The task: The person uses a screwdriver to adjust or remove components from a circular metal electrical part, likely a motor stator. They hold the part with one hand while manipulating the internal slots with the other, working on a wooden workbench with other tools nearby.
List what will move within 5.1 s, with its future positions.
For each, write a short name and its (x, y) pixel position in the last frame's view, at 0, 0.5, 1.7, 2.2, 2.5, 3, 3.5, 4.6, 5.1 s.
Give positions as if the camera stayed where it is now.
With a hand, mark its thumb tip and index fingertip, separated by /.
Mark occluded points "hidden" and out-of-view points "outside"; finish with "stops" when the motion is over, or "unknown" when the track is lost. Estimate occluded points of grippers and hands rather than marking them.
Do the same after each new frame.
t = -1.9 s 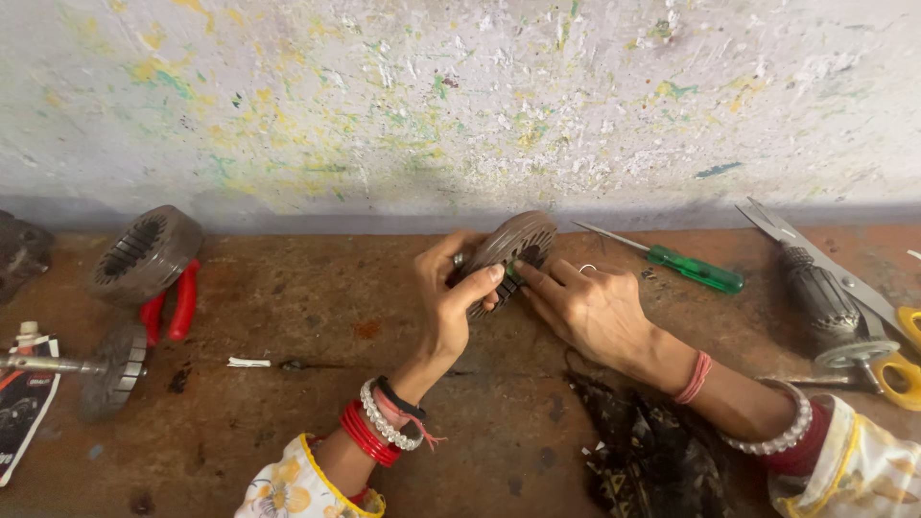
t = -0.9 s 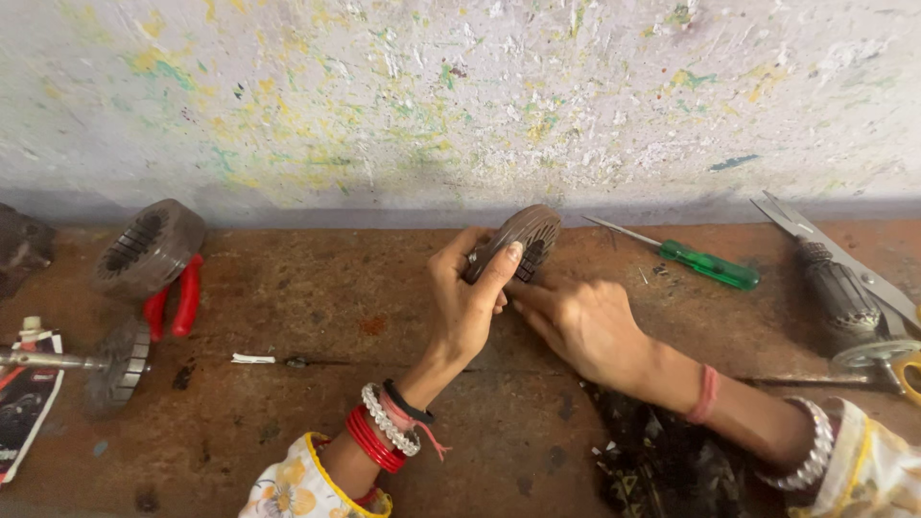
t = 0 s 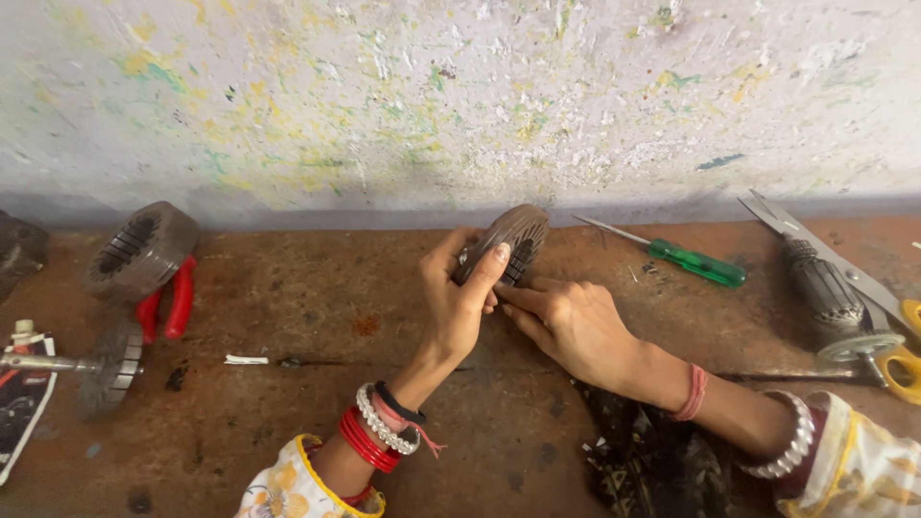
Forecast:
dark patterned rag: (655, 455) (655, 455) (641, 458) (602, 370) (589, 375) (628, 304) (534, 262) (519, 296) (512, 296)
left hand: (501, 247)/(502, 252) (510, 258)/(511, 251) (498, 252)/(502, 252) (502, 251)/(503, 248) (499, 251)/(502, 248) (500, 255)/(492, 235) (515, 257)/(503, 252) (506, 258)/(484, 219) (507, 255)/(492, 222)
right hand: (517, 315)/(502, 293) (516, 319)/(507, 302) (611, 447)/(572, 419) (597, 333)/(596, 312) (617, 418)/(597, 385) (635, 289)/(624, 277) (550, 291)/(528, 263) (544, 317)/(515, 303) (542, 315)/(513, 292)

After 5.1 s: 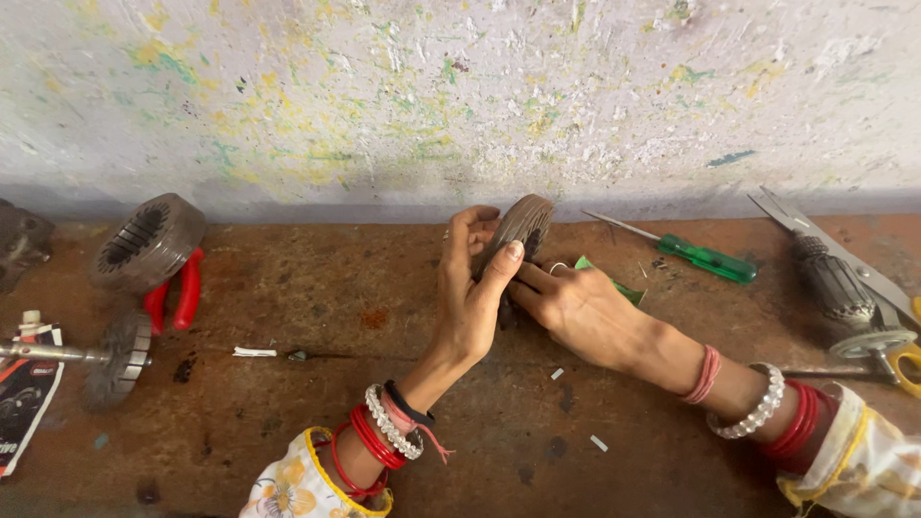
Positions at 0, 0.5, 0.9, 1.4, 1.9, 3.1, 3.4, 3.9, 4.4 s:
thin slotted metal stator ring: (518, 240) (517, 240) (522, 247) (525, 261) (523, 246) (514, 249) stops
green-handled screwdriver: (671, 246) (671, 246) (671, 246) (671, 247) (667, 240) (623, 281) (628, 285) (622, 295) (626, 285)
dark patterned rag: (521, 288) (529, 273) (606, 282) (642, 368) stops
left hand: (515, 247)/(499, 214) (513, 245)/(496, 211) (510, 260)/(523, 221) (488, 295)/(541, 230) (541, 269)/(525, 194) (525, 287)/(510, 213) (521, 294)/(520, 208) stops
right hand: (547, 308)/(518, 285) (555, 305)/(525, 267) (591, 291)/(602, 266) (659, 231)/(662, 219) (646, 235)/(637, 216) (591, 279)/(584, 263) (610, 295)/(580, 258) (601, 308)/(563, 260) (604, 295)/(566, 256)

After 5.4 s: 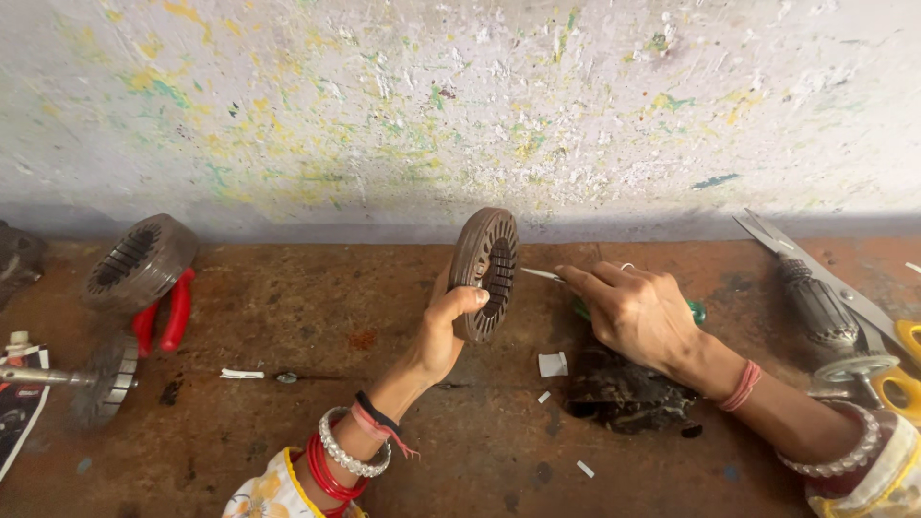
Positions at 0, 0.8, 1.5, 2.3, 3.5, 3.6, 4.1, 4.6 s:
thin slotted metal stator ring: (485, 273) (497, 272) (498, 273) (498, 275) (507, 276) (505, 274) stops
left hand: (478, 297)/(497, 252) (502, 319)/(499, 228) (502, 320)/(501, 231) (502, 320)/(510, 234) (503, 323)/(517, 237) (503, 319)/(513, 235) (506, 315)/(500, 231) (505, 316)/(499, 231)
right hand: (594, 297)/(563, 265) (584, 297)/(559, 270) (583, 300)/(555, 269) (596, 300)/(558, 263) (580, 305)/(544, 263) (581, 304)/(542, 262) (591, 295)/(550, 255) (591, 294)/(549, 254)

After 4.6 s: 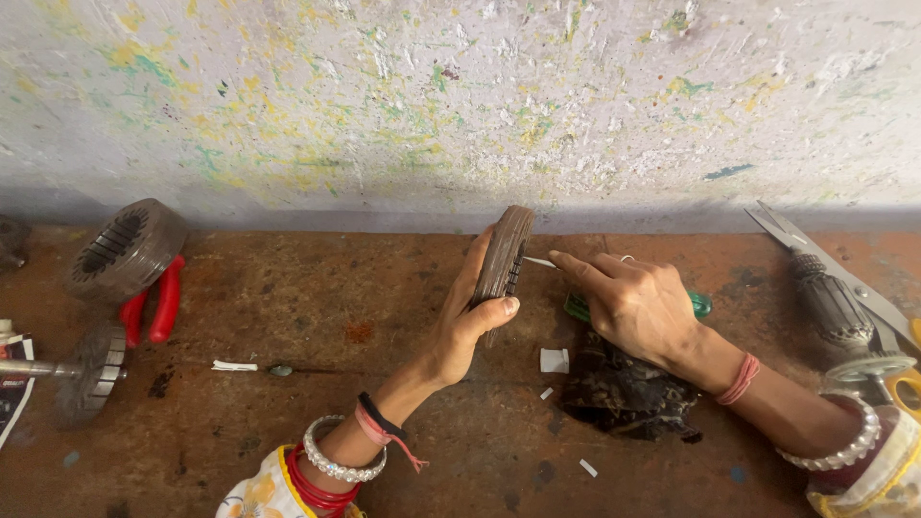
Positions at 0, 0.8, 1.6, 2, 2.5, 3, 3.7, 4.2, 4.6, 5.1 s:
thin slotted metal stator ring: (502, 266) (504, 264) (506, 261) (506, 268) (505, 268) (506, 268) (492, 293) (480, 331) (470, 357) (460, 368)
green-handled screwdriver: (616, 282) (615, 287) (630, 278) (615, 277) (614, 283) (622, 274) (607, 288) (602, 296) stops
left hand: (510, 310)/(504, 221) (517, 312)/(495, 219) (517, 308)/(502, 220) (504, 312)/(513, 224) (506, 305)/(514, 224) (511, 307)/(505, 222) (467, 267)/(473, 199) (458, 264)/(507, 230) (465, 283)/(502, 298) (466, 274)/(483, 310)
right hand: (597, 287)/(555, 245) (597, 290)/(545, 244) (592, 292)/(545, 244) (580, 277)/(546, 242) (582, 284)/(550, 244) (592, 276)/(567, 244) (576, 291)/(548, 264) (568, 303)/(542, 280) (565, 311)/(538, 289) (567, 310)/(540, 282)

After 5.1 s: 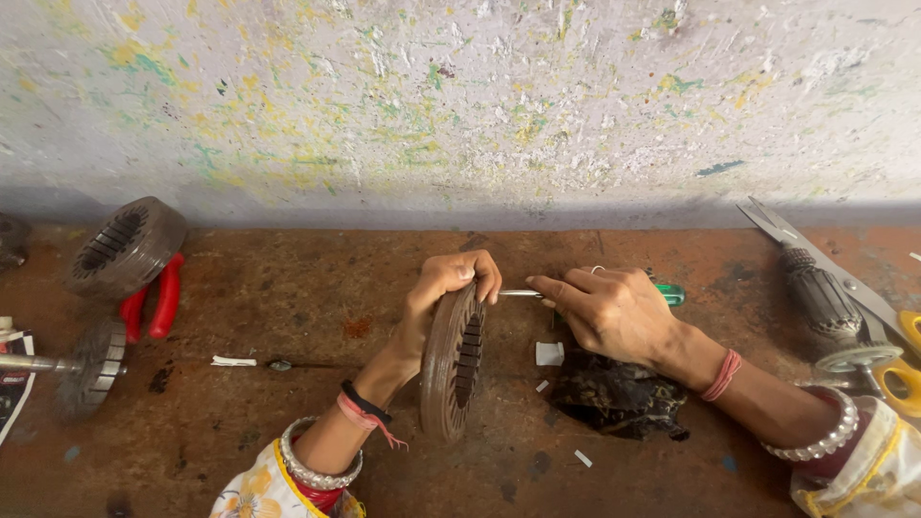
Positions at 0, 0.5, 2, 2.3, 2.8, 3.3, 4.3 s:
thin slotted metal stator ring: (453, 360) (449, 361) (464, 319) (463, 315) (470, 325) (484, 334) (507, 258)
green-handled screwdriver: (590, 294) (590, 294) (587, 286) (584, 293) (584, 295) (581, 300) (612, 268)
left hand: (459, 267)/(475, 303) (459, 258)/(472, 300) (474, 273)/(507, 257) (462, 272)/(491, 239) (479, 302)/(479, 257) (500, 317)/(496, 273) (515, 285)/(511, 288)
right hand: (559, 303)/(532, 275) (557, 304)/(532, 276) (556, 292)/(538, 265) (552, 303)/(544, 283) (558, 303)/(534, 276) (561, 304)/(532, 274) (575, 266)/(558, 228)

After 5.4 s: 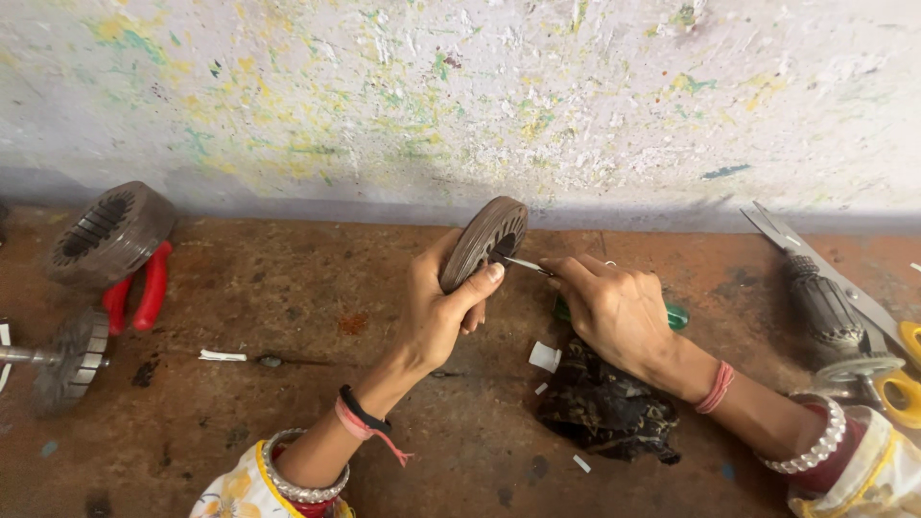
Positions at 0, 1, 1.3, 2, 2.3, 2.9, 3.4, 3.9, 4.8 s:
left hand: (497, 266)/(496, 261) (491, 297)/(501, 250) (481, 294)/(500, 252) (474, 278)/(483, 237) (497, 285)/(496, 268) (494, 301)/(495, 271) (495, 303)/(495, 264) (485, 296)/(497, 268) (491, 297)/(500, 260)

